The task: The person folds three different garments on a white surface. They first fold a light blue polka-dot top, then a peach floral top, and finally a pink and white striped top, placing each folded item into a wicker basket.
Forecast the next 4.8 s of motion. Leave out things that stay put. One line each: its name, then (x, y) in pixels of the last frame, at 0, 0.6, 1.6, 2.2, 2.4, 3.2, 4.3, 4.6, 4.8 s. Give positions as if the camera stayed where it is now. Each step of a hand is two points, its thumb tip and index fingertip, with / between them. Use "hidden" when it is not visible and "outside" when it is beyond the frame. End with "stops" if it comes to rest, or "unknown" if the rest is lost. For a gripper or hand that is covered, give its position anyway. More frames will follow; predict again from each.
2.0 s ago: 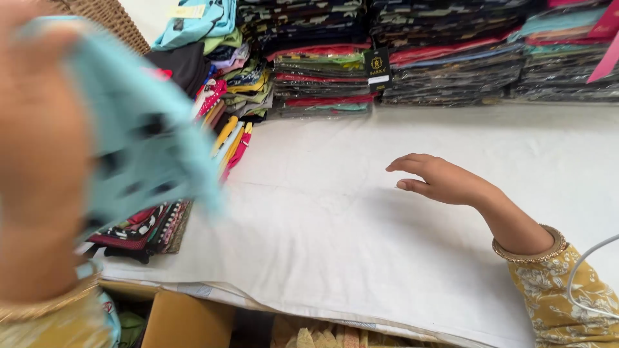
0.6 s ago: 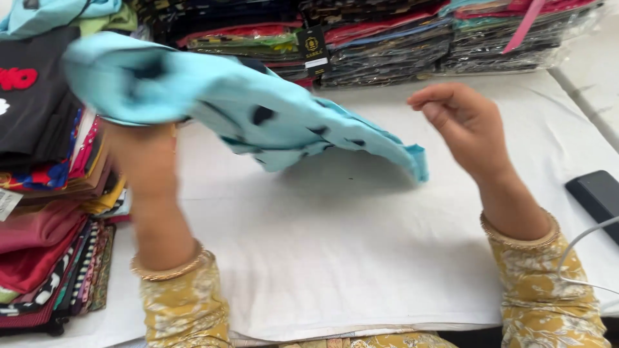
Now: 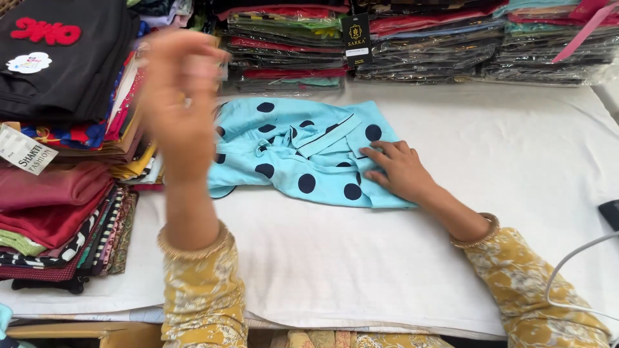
light blue polka-dot top: (300, 155) (290, 147) (411, 144) (377, 32) outside (392, 215) (378, 200) (374, 188) (374, 198)
left hand: (208, 59)/(208, 46) (345, 170)/(348, 162) (190, 86)/(181, 75) outside outside (244, 156)/(262, 135) (270, 96)/(283, 91) (244, 78)/(242, 55) (266, 99)/(252, 92)
right hand: (367, 178)/(362, 149) (539, 86)/(539, 80) outside outside unknown

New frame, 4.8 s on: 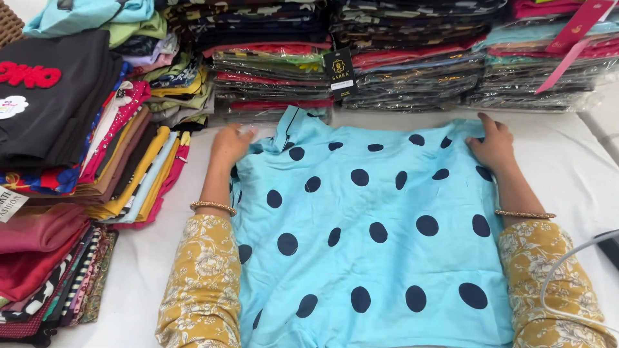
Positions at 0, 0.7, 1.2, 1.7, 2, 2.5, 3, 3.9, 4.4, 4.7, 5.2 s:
light blue polka-dot top: (366, 230) (367, 217) (350, 218) (354, 229) (357, 218) (346, 210) (352, 217) (355, 216) (354, 196) (357, 196) (353, 194)
left hand: (255, 131)/(240, 123) (233, 94)/(235, 95) (224, 111)/(224, 106) (302, 239)/(310, 211) (201, 187)/(190, 181) (168, 204)/(155, 193) (225, 323)/(226, 290) (188, 281)/(195, 266) (194, 233)/(199, 226) (214, 247)/(203, 250) (206, 239)/(195, 234)
right hand: (467, 138)/(480, 111) (468, 115)/(457, 114) (457, 125)/(459, 113) (411, 239)/(409, 210) (562, 247)/(562, 237) (543, 334)/(537, 298) (561, 333)/(560, 322) (570, 281)/(561, 269) (527, 227)/(519, 220) (535, 250)/(536, 246) (522, 229)/(534, 234)

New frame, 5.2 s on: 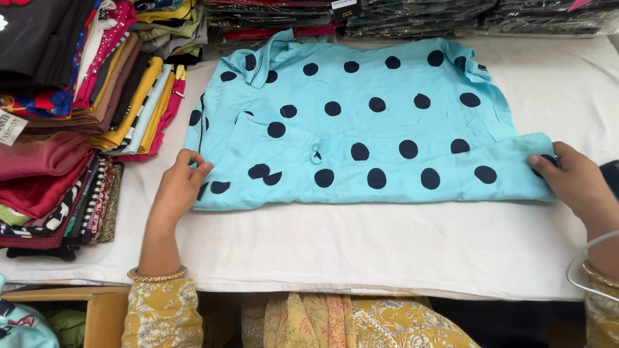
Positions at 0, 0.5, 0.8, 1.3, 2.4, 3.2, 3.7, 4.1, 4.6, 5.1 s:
light blue polka-dot top: (358, 128) (360, 133) (359, 135) (370, 130) (373, 126) (358, 134) (345, 127) (356, 132) (356, 127) (348, 146)
left hand: (212, 168)/(200, 164) (199, 175)/(196, 158) (179, 132)/(175, 114) (252, 130)/(247, 112) (291, 161)/(267, 142) (282, 146)/(271, 121) (254, 178)/(251, 152) (186, 201)/(188, 199) (196, 193)/(189, 195) (281, 170)/(273, 140)
right hand: (529, 160)/(542, 165) (529, 167)/(554, 153) (457, 134)/(459, 117) (291, 140)/(285, 131) (289, 150)/(282, 140) (419, 154)/(430, 124) (510, 160)/(515, 136) (527, 209)/(525, 193) (549, 194)/(540, 187) (468, 174)/(465, 143)

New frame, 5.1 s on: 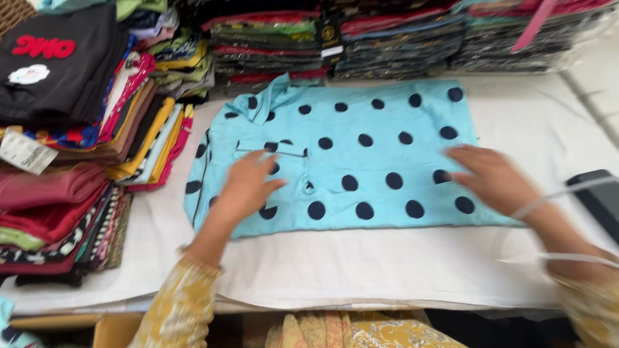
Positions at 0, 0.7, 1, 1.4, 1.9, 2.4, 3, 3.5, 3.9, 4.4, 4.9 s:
light blue polka-dot top: (343, 159) (365, 156) (360, 161) (352, 145) (364, 167) (359, 167) (343, 165) (359, 169) (357, 167) (357, 158) (351, 161)
left hand: (282, 184)/(274, 157) (253, 76)/(245, 78) (265, 89)/(259, 80) (230, 56)/(236, 45) (209, 129)/(209, 120) (225, 128)/(226, 106) (231, 124)/(235, 108) (208, 105)/(210, 91) (231, 124)/(224, 112) (127, 58)/(158, 44) (244, 166)/(248, 157)
right hand: (453, 181)/(448, 154) (469, 72)/(477, 69) (449, 79)/(458, 69) (464, 64)/(467, 55) (470, 143)/(463, 129) (483, 131)/(475, 126) (464, 98)/(469, 87) (458, 99)/(456, 88) (446, 120)/(452, 103) (455, 110)/(461, 96) (454, 111)/(461, 98)

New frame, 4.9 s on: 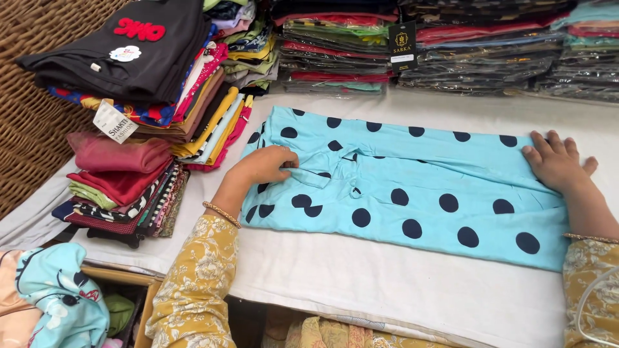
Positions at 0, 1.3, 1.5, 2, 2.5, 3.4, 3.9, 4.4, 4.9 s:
light blue polka-dot top: (399, 186) (407, 189) (402, 193) (410, 181) (372, 177) (354, 181) stops
left hand: (289, 176)/(294, 167) (276, 122)/(273, 112) (247, 105)/(254, 96) (352, 139)/(360, 122) (551, 273)/(552, 245) (449, 238)/(450, 228) (491, 215)/(508, 192) (497, 227)/(500, 204) (457, 173)/(445, 160)
right hand: (526, 148)/(537, 134) (525, 149)/(534, 132) (528, 150)/(538, 134) (543, 142)/(552, 126) (528, 140)/(542, 126) (498, 121)/(498, 119) (512, 164)/(521, 147) (511, 155)/(520, 123) (502, 158)/(505, 130)

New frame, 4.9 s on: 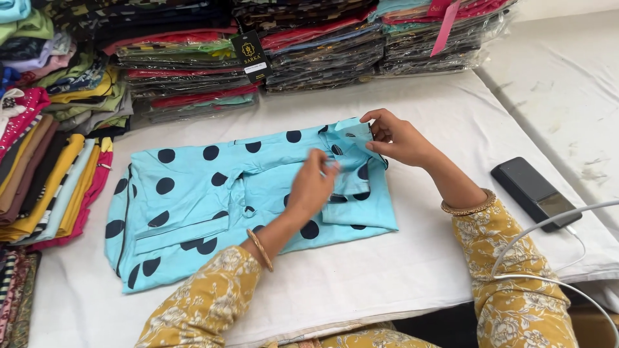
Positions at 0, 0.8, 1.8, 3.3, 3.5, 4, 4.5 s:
light blue polka-dot top: (251, 200) (251, 202) (246, 208) (203, 204) (198, 211) (186, 206) (233, 142)
left hand: (337, 168)/(325, 159) (333, 165)/(339, 155) (374, 239)/(378, 234) (188, 243)/(173, 235) (134, 275)/(120, 271) (127, 272)/(113, 271) (75, 133)/(51, 124)
right hand: (368, 146)/(364, 122) (372, 141)/(369, 123) (356, 130)/(351, 125) (215, 115)/(213, 110) (159, 150)/(155, 140) (148, 128)/(148, 119) (348, 54)/(347, 21)

